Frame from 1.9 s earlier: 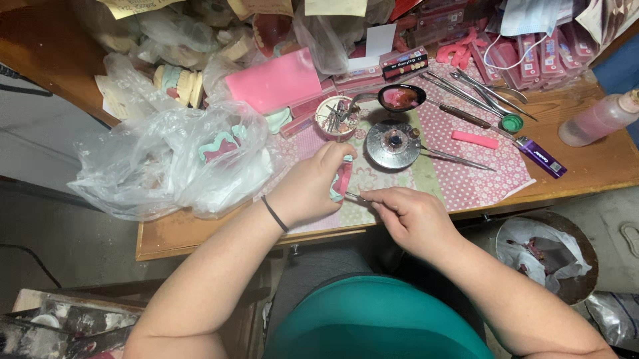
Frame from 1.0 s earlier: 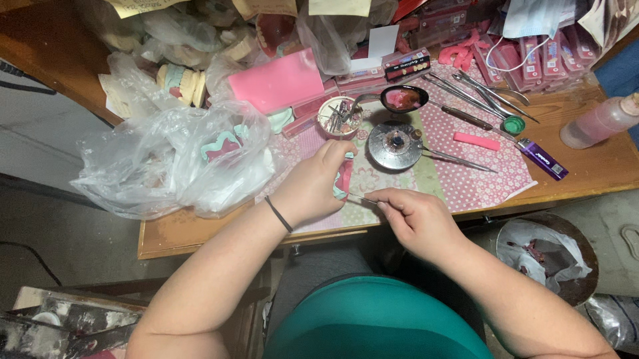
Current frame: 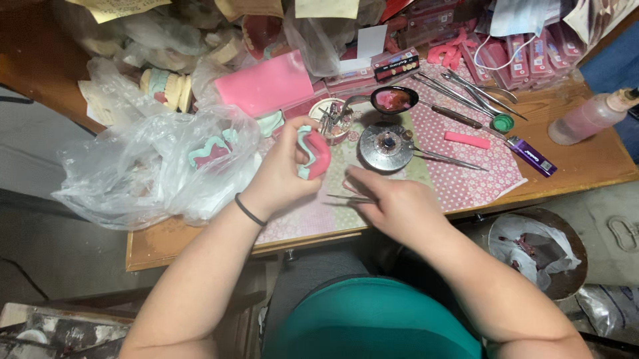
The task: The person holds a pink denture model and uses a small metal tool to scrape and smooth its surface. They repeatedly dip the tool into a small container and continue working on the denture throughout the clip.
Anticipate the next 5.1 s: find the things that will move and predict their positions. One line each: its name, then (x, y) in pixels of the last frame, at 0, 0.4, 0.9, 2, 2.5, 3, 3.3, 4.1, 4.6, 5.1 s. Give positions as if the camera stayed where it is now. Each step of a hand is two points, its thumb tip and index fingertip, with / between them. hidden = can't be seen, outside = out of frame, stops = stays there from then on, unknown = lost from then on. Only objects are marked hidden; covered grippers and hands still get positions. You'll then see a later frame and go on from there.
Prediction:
pink wax denture model on pale green base: (315, 154) (308, 150) (311, 152) (327, 158) (328, 171) (335, 167) (331, 167) (326, 175) stops
thin metal wax carving tool: (353, 198) (344, 193) (477, 97) (464, 128) (389, 155) (387, 158) (375, 169) (356, 170) (347, 182) (346, 183)
left hand: (315, 178)/(314, 125) (312, 171)/(304, 120) (318, 173)/(312, 126) (323, 183)/(322, 127) (330, 193)/(331, 143) (331, 190)/(335, 129) (326, 185)/(335, 136) (318, 183)/(325, 151) (323, 187)/(324, 152) (320, 190)/(323, 156)
right hand: (360, 200)/(354, 171) (360, 194)/(359, 187) (464, 102)/(478, 112) (439, 131)/(440, 150) (355, 171)/(359, 136) (354, 174)/(375, 180) (346, 178)/(364, 184) (374, 184)/(364, 175) (363, 190)/(356, 185) (366, 188)/(356, 184)

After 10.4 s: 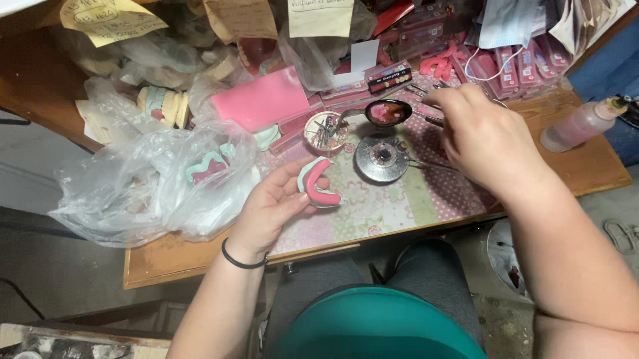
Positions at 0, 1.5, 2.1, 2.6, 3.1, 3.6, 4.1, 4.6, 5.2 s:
pink wax denture model on pale green base: (316, 182) (320, 171) (322, 172) (316, 173) (330, 181) stops
thin metal wax carving tool: (422, 92) (373, 195) (363, 189) (355, 185) (348, 174) (348, 179) (349, 185) (350, 188) (348, 191)
left hand: (312, 197)/(313, 161) (327, 189)/(305, 144) (328, 192)/(305, 147) (319, 191)/(303, 150) (328, 202)/(324, 162) stops
right hand: (450, 132)/(432, 96) (379, 201)/(373, 194) (369, 184)/(362, 155) (356, 185)/(346, 182) (342, 202)/(368, 194) (338, 201)/(372, 195) (338, 200)/(374, 198) stops

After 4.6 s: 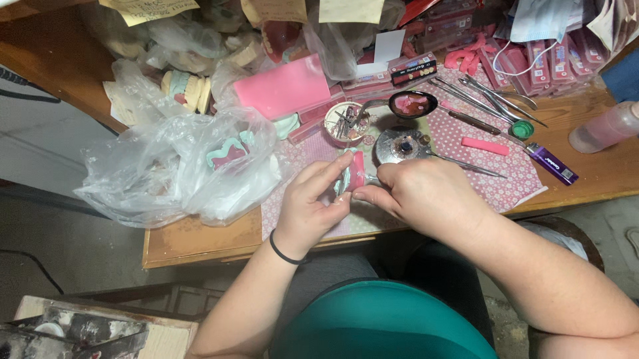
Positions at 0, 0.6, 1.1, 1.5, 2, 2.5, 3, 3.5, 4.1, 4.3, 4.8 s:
left hand: (348, 193)/(349, 153) (348, 193)/(348, 154) (351, 195)/(348, 156) (349, 191)/(349, 156) (345, 190)/(346, 155) (362, 200)/(351, 150) (357, 195)/(348, 153) (352, 190)/(343, 148) stops
right hand: (361, 190)/(396, 193) (361, 188)/(394, 193) (364, 190)/(396, 190) (362, 190)/(395, 192) (362, 188)/(393, 192) (365, 193)/(398, 185) (364, 190)/(396, 189) (355, 211)/(391, 187) (354, 205)/(392, 189) stops

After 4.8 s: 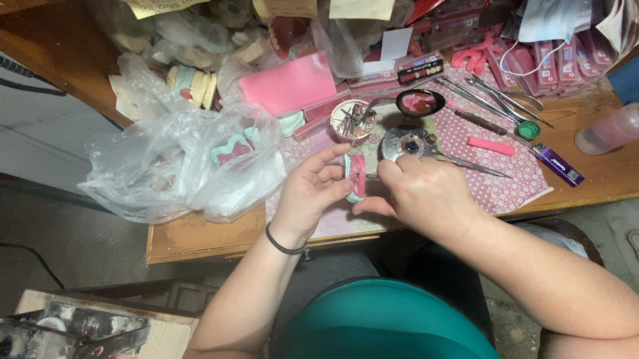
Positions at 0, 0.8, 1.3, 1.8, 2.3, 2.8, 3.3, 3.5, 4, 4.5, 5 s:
pink wax denture model on pale green base: (355, 177) (351, 174) (348, 170) (340, 163) (352, 167) stops
thin metal wax carving tool: (372, 177) (367, 183) (365, 186) (363, 186) (376, 184) (398, 172) hidden hidden hidden (479, 88) (437, 82)
left hand: (354, 184)/(346, 145) (351, 180)/(341, 143) (346, 175)/(335, 139) (341, 168)/(324, 134) (360, 189)/(341, 144) (363, 189)/(352, 152) (357, 185)/(346, 149) (354, 185)/(340, 145) (353, 186)/(339, 147) stops
right hand: (357, 203)/(396, 182) (354, 201)/(390, 188) (354, 197)/(388, 191) (361, 189)/(387, 196) (368, 191)/(368, 177) (399, 180)/(401, 175) (518, 147)/(537, 151) (504, 148)/(511, 142) (466, 150)/(460, 137) (464, 110)/(469, 97) (422, 94)/(414, 83)

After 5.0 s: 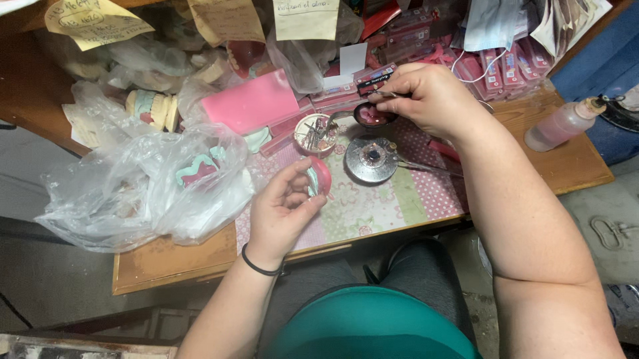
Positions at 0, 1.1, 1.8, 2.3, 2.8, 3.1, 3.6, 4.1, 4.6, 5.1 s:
pink wax denture model on pale green base: (318, 177) (288, 167) (278, 159) (284, 162) (305, 177) (318, 175) (329, 151) (321, 162) stops
thin metal wax carving tool: (391, 95) (316, 206) (363, 143) (403, 89) (461, 128) (458, 147) (471, 153) (483, 159) stops
left hand: (323, 199)/(308, 163) (295, 181)/(262, 142) (289, 179)/(249, 141) (295, 186)/(263, 145) (321, 198)/(289, 159) (331, 201)/(309, 136) (345, 184)/(323, 110) (335, 184)/(316, 126) stops
right hand: (378, 106)/(370, 96) (333, 202)/(342, 201) (386, 143)/(395, 133) (390, 104)/(391, 103) (469, 138)/(474, 116) (467, 151)/(459, 147) (446, 128)/(446, 125) (481, 109)/(483, 108) (479, 113)/(481, 111) (457, 120)/(448, 113)

